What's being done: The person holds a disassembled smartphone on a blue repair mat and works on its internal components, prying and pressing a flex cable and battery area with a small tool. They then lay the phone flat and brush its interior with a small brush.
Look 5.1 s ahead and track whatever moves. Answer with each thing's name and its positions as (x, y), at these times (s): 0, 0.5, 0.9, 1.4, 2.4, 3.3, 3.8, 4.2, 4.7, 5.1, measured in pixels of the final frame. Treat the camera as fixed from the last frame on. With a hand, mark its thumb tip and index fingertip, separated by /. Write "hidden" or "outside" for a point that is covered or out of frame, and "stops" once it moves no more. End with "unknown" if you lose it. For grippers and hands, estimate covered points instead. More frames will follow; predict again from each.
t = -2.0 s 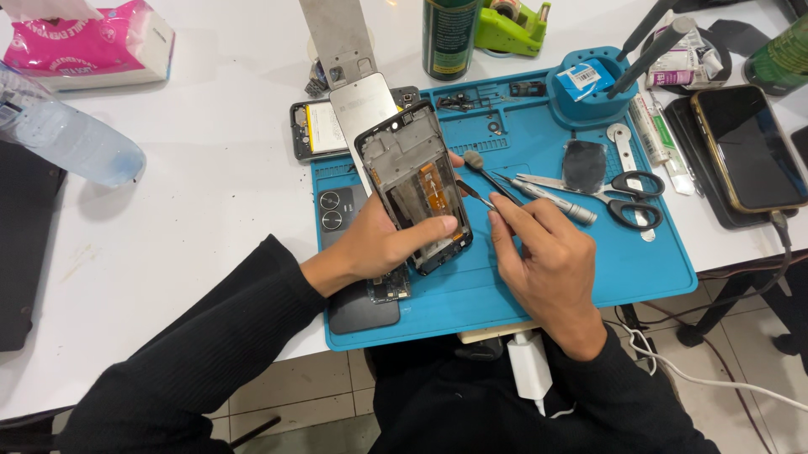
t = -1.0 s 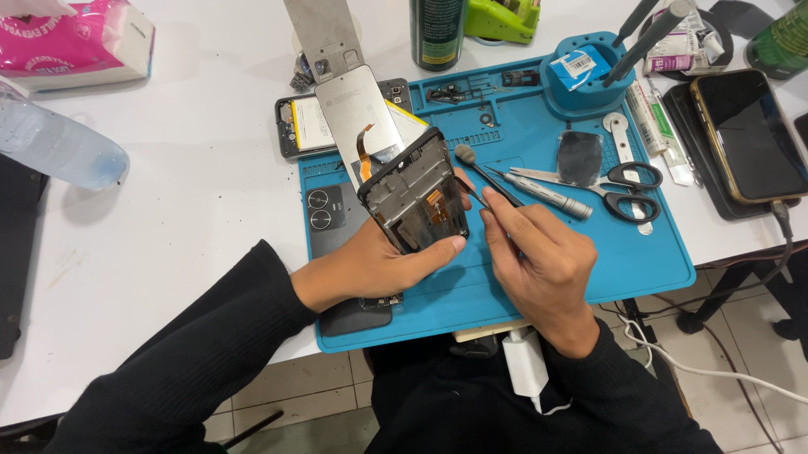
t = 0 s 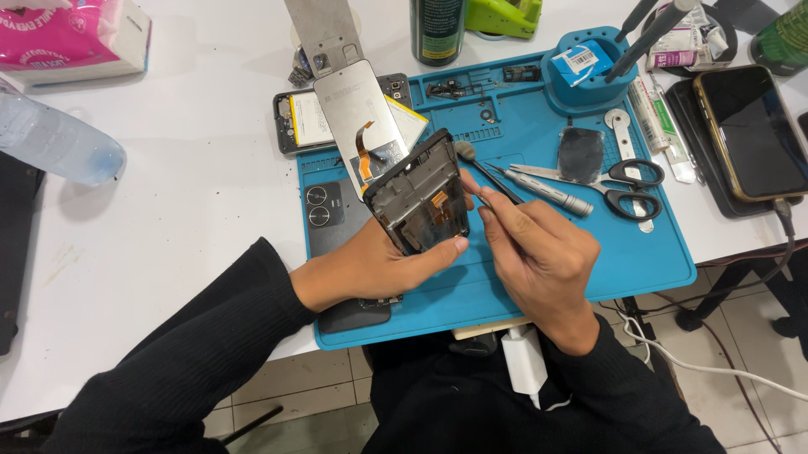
smartphone frame with orange flex cable: (419, 199) (395, 192) (379, 181) (382, 180) (371, 179) (400, 194) stops
thin metal pry tool: (490, 207) (491, 209) hidden hidden (498, 256) (549, 214) (552, 207) stops
left hand: (460, 246)/(473, 188) (442, 229)/(450, 171) (375, 170)/(432, 155) (375, 164)/(432, 151) (408, 225)/(422, 151) (415, 261)/(442, 190) (416, 260)/(446, 191) (417, 253)/(445, 208) (419, 253)/(448, 200) (418, 250)/(451, 199)
right hand: (485, 211)/(488, 185) (484, 210)/(485, 187) (505, 236)/(512, 219) (559, 255)/(560, 246) (471, 288)/(470, 224) (444, 252)/(460, 244) (440, 255)/(455, 247) stops

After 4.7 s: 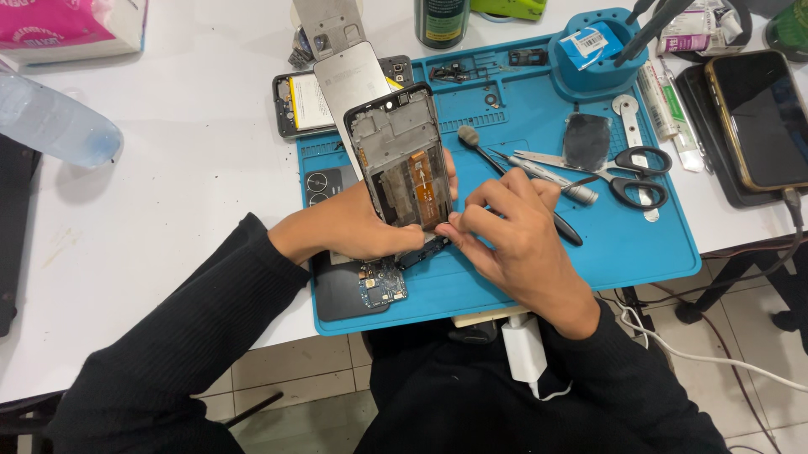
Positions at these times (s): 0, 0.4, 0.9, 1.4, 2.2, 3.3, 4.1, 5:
thin metal pry tool: (558, 190) (558, 191) (558, 192) (557, 191) (562, 192) (581, 188) (580, 188) (573, 187)
right hand: (440, 235)/(460, 231) (439, 236)/(462, 234) (440, 237)/(460, 234) (442, 234)/(460, 233) (444, 238)/(467, 236) (463, 229)/(482, 224) (463, 235)/(484, 229) (457, 234)/(475, 227)

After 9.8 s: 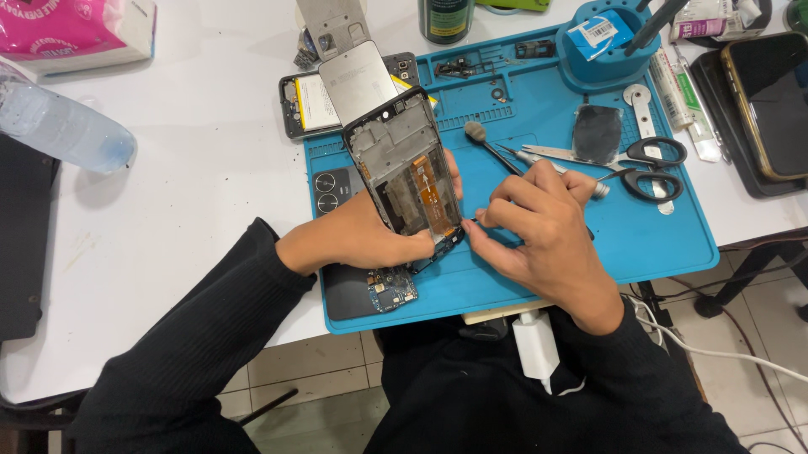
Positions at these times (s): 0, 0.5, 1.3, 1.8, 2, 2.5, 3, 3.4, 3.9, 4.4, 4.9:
thin metal pry tool: (592, 183) (590, 183) (582, 187) (563, 190) (560, 190) (562, 192) (564, 192) (570, 191) (565, 193) (566, 199) (567, 202)
right hand: (470, 231)/(488, 229) (467, 234)/(482, 230) (464, 237)/(478, 232) (456, 239)/(467, 237) (457, 238)/(471, 235) (454, 236)/(472, 236) (454, 234)/(472, 235) (457, 229)/(478, 231) (457, 233)/(476, 238) (458, 241)/(475, 242) (456, 240)/(468, 239)

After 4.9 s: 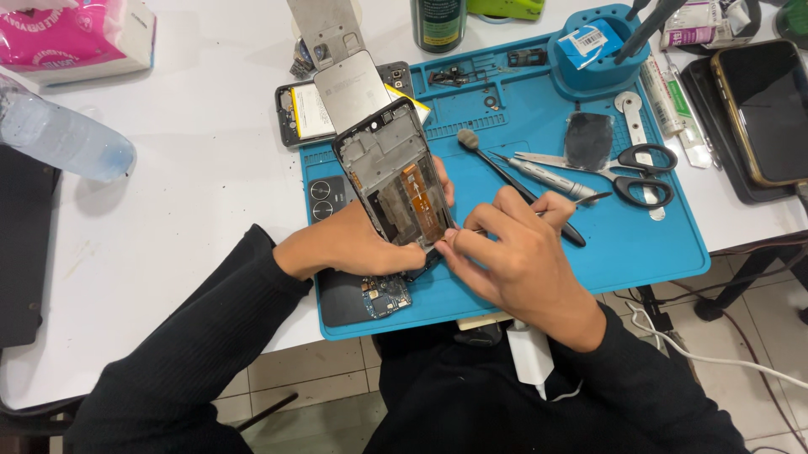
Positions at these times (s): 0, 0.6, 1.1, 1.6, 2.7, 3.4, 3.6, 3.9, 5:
thin metal pry tool: (553, 211) (550, 205) (551, 203) (555, 202) (547, 201) (535, 204) stops
left hand: (421, 251)/(449, 184) (420, 246)/(449, 186) (419, 245)/(448, 181) (422, 247)/(449, 181) (417, 253)/(447, 193) (420, 251)/(446, 193) (413, 261)/(449, 200) stops
right hand: (446, 248)/(457, 247) (444, 242)/(462, 247) (443, 238)/(458, 241) (444, 237)/(462, 240) (442, 245)/(460, 246) (435, 259)/(452, 257) (432, 257)/(451, 257) (430, 259)/(444, 256) (430, 256)/(436, 248)

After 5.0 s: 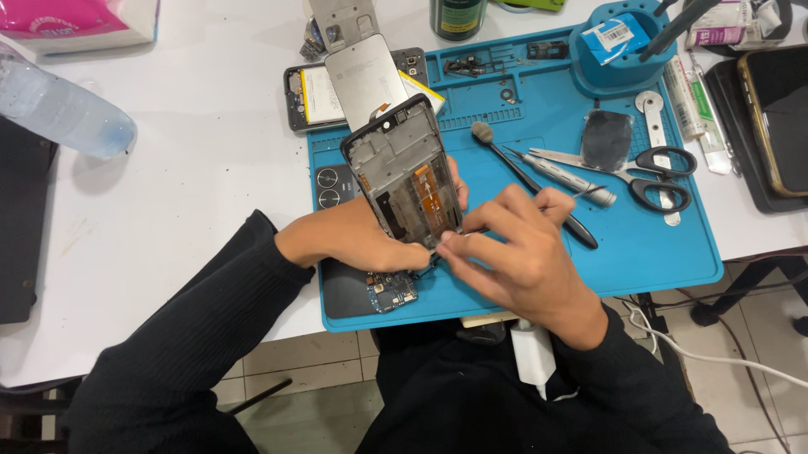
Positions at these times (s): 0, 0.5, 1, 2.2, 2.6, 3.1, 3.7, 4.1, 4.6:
thin metal pry tool: (553, 206) (554, 205) (581, 207) (589, 239) (587, 240) (585, 242) stops
left hand: (428, 254)/(464, 201) (438, 254)/(467, 193) (434, 221)/(467, 165) (431, 219)/(460, 168) (430, 221)/(459, 168) (428, 223)/(457, 170) stops
right hand: (443, 252)/(450, 245) (447, 252)/(455, 241) (470, 226)/(481, 216) (463, 226)/(478, 223) (461, 224)/(476, 224) (460, 224)/(477, 227) (465, 217)/(481, 220) (466, 215)/(483, 218) (462, 220)/(479, 223)

